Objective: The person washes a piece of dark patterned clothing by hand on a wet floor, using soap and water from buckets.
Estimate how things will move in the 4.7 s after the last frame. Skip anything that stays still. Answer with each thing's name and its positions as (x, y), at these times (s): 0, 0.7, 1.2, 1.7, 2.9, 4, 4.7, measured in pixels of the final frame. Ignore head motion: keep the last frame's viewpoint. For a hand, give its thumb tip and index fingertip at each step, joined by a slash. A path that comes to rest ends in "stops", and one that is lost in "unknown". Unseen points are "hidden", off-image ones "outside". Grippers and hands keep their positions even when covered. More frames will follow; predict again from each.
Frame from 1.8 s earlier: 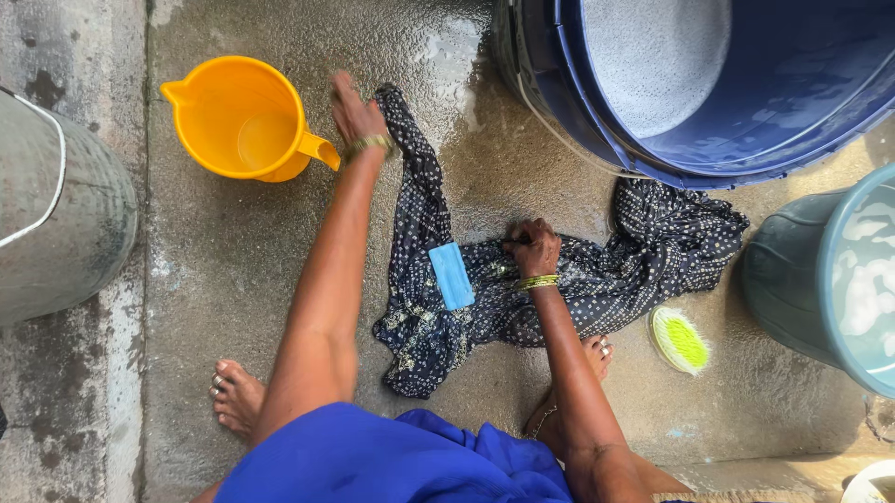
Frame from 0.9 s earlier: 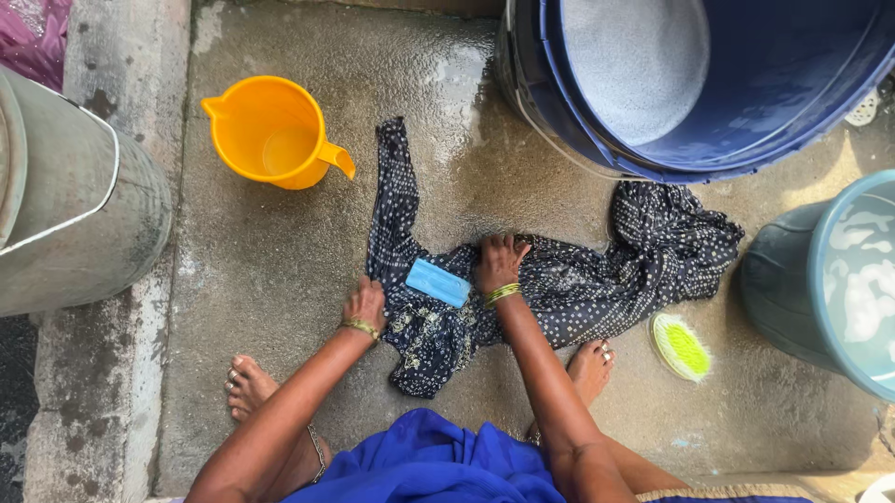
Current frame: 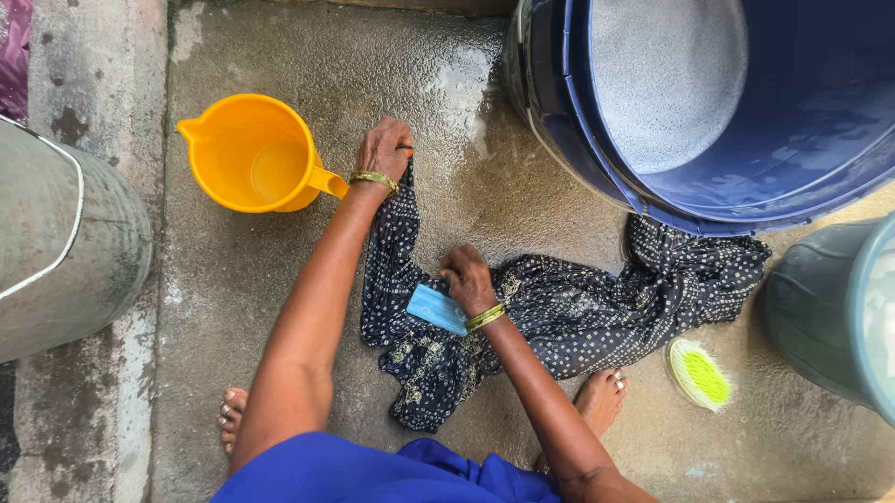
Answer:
dark dotted garment: (545, 310) (558, 316) (558, 312) (527, 319) (537, 308) (541, 311) (540, 315)
blue soap bar: (438, 309) (438, 309) (438, 309) (438, 309) (422, 299) (375, 284) (403, 234)
left hand: (401, 145)/(403, 140) (448, 204)/(451, 188) (420, 223)/(428, 197) (405, 212)/(410, 198) (411, 376)/(413, 344) (404, 390)/(421, 372) (403, 390)/(419, 371)
right hand: (443, 270)/(447, 266) (430, 222)/(440, 181) (443, 215)/(447, 210) (448, 230)/(441, 210) (429, 324)/(424, 297) (384, 304)/(366, 269) (399, 254)/(386, 215)

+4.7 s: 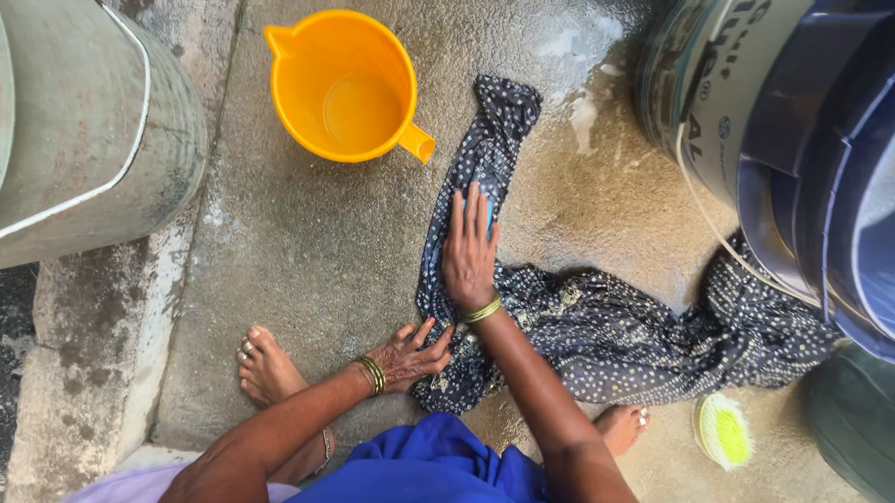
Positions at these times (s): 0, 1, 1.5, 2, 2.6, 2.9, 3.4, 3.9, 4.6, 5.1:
dark dotted garment: (587, 333) (594, 331) (591, 319) (596, 322) (588, 325) (602, 333) (565, 338) (603, 322) (524, 294) (519, 298)
blue soap bar: (478, 215) (503, 162) (499, 145) (460, 176) (462, 266) (535, 287) (600, 289) (564, 286) (612, 261) (604, 241)
left hand: (424, 365)/(448, 354) (428, 360)/(450, 346) (427, 358)/(450, 349) (424, 356)/(450, 344) (427, 354)/(447, 341) (436, 357)/(452, 339) (507, 394)/(541, 326) (485, 306)/(499, 285) (373, 314)/(358, 297) (375, 318)/(359, 303)
right hand: (462, 232)/(463, 188) (456, 276)/(464, 247) (481, 163)/(518, 119) (466, 203)/(457, 162) (457, 290)/(447, 256) (538, 308)/(535, 273) (584, 297)/(620, 274) (545, 303)/(562, 271) (597, 271)/(628, 253) (582, 276)/(605, 251)

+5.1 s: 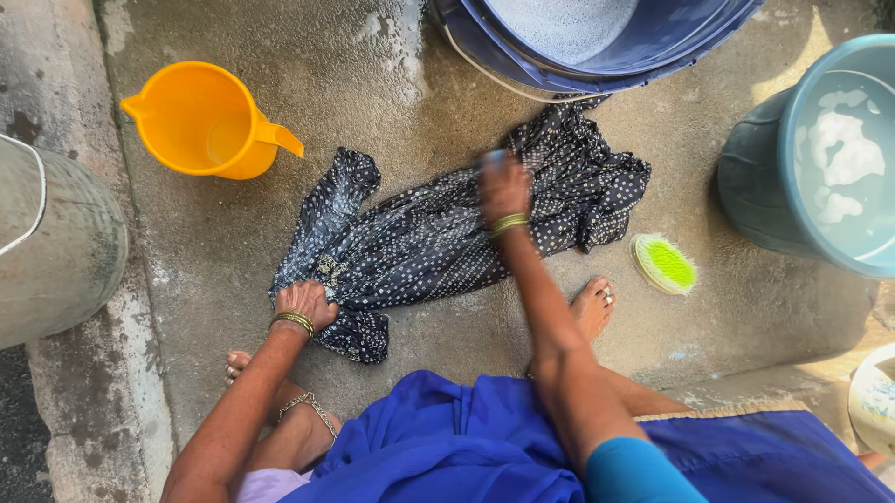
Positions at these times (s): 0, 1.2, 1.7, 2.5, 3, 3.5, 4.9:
dark dotted garment: (447, 238) (467, 236) (469, 237) (465, 242) (452, 249) (450, 225) (463, 257)
blue soap bar: (495, 161) (632, 213) (384, 258) (413, 260) (551, 207) (545, 207) (591, 210)
left hand: (330, 304)/(314, 299) (411, 292)/(379, 219) (313, 322)/(298, 292) (312, 328)/(290, 310) (437, 209)/(426, 178) (378, 124)/(376, 126) (496, 225)/(450, 164)
right hand: (489, 196)/(498, 167) (622, 211)/(650, 209) (379, 285)/(366, 260) (410, 273)/(393, 244) (525, 179)/(545, 161) (554, 136)/(557, 132) (583, 216)/(602, 197)

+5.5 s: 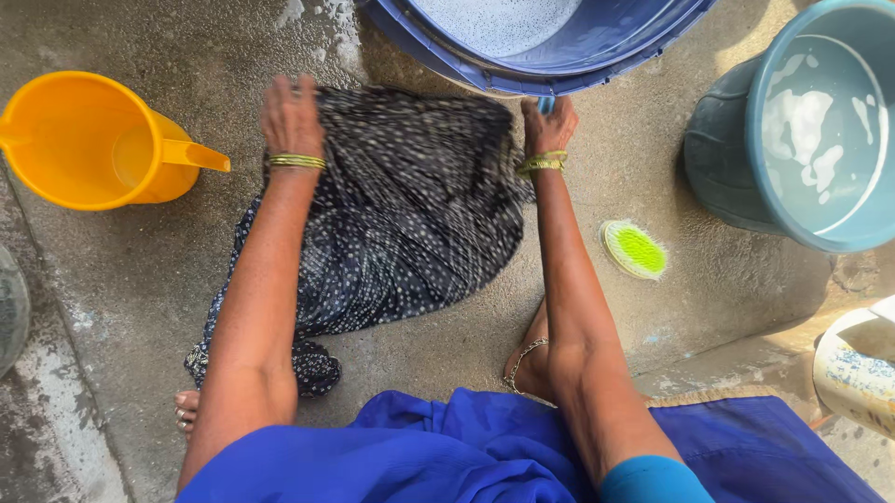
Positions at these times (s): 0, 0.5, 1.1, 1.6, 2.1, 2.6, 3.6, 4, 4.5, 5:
dark dotted garment: (392, 224) (353, 215) (348, 220) (341, 229) (338, 227) (331, 229) (325, 231) (357, 220) (388, 270) (394, 270)
blue soap bar: (545, 105) (443, 260) (478, 184) (485, 151) (394, 264) (395, 210) (398, 163) (506, 177) (553, 244) (431, 178)
left hand: (309, 124)/(297, 81) (366, 324)/(359, 303) (365, 323)/(349, 322) (362, 327)/(346, 325) (360, 329)/(348, 323) (360, 325)/(347, 323) (338, 294)/(333, 279) (316, 273)/(315, 244) (352, 374)/(357, 349) (383, 185)/(363, 164)
right hand: (533, 110)/(543, 104) (401, 252)/(388, 238) (430, 188)/(448, 155) (452, 173)/(450, 141) (407, 289)/(395, 268) (401, 236)/(383, 209) (397, 198)/(385, 161) (499, 198)/(506, 167) (531, 230)/(535, 209) (446, 195)/(430, 162)

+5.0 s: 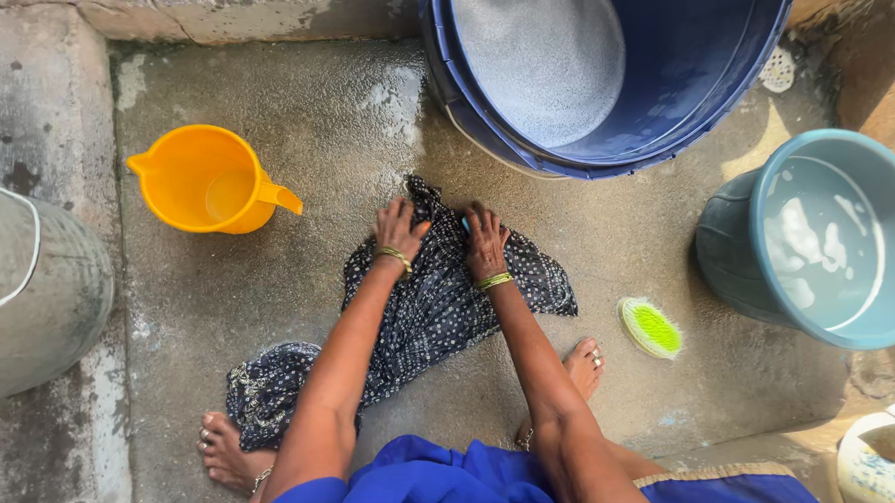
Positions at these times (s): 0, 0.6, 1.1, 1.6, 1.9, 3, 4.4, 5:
dark dotted garment: (427, 300) (432, 279) (438, 267) (420, 260) (411, 277) (408, 278) (389, 277) (383, 275)
blue soap bar: (467, 224) (578, 242) (406, 305) (425, 273) (412, 217) (391, 145) (418, 214) (415, 212)
left hand: (425, 226)/(410, 206) (403, 167)/(368, 125) (384, 400)/(388, 367) (387, 391)/(389, 369) (388, 388)/(387, 368) (382, 387)/(383, 365) (383, 387)/(382, 368) (385, 378)/(380, 362)
right hand: (480, 238)/(469, 208) (572, 256)/(573, 238) (411, 319)/(393, 292) (428, 297)/(417, 272) (417, 248)/(405, 225) (384, 161)/(379, 128) (417, 224)/(411, 195) (351, 170)/(344, 152)

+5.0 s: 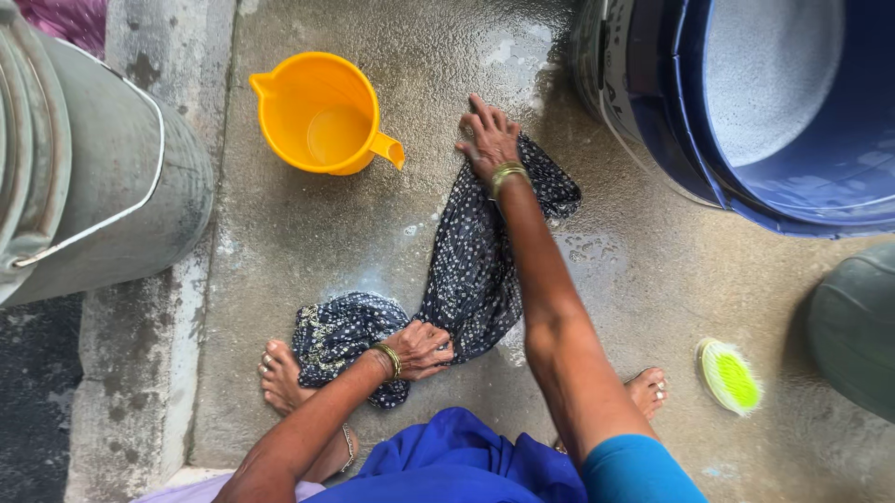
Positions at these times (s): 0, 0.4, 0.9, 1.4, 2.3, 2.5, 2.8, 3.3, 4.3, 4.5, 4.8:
dark dotted garment: (468, 265) (475, 270) (469, 274) (476, 271) (438, 259) (434, 260) (439, 280) (599, 275) (560, 231) (543, 235) (527, 231)
blue soap bar: (523, 213) (522, 211) (513, 199) (532, 243) (481, 182) (482, 197) (507, 301) (875, 300) (520, 283) (531, 293) (555, 293)
left hand: (445, 369)/(444, 352) (449, 375)/(448, 357) (445, 372)/(446, 352) (444, 373)/(449, 353) (364, 324)/(353, 261) (363, 323)/(351, 268) (357, 338)/(359, 281) (430, 247)/(438, 239) (437, 343)/(460, 332) (385, 324)/(404, 310) (403, 321)/(414, 312)
right hand: (466, 149)/(463, 128) (541, 233)/(552, 200) (490, 228)/(515, 194) (531, 261)/(543, 232) (502, 192)/(485, 162) (499, 205)/(485, 178) (522, 310)/(520, 296) (841, 299)/(871, 299) (512, 289)/(524, 251) (527, 299)/(533, 266) (545, 299)/(550, 275)

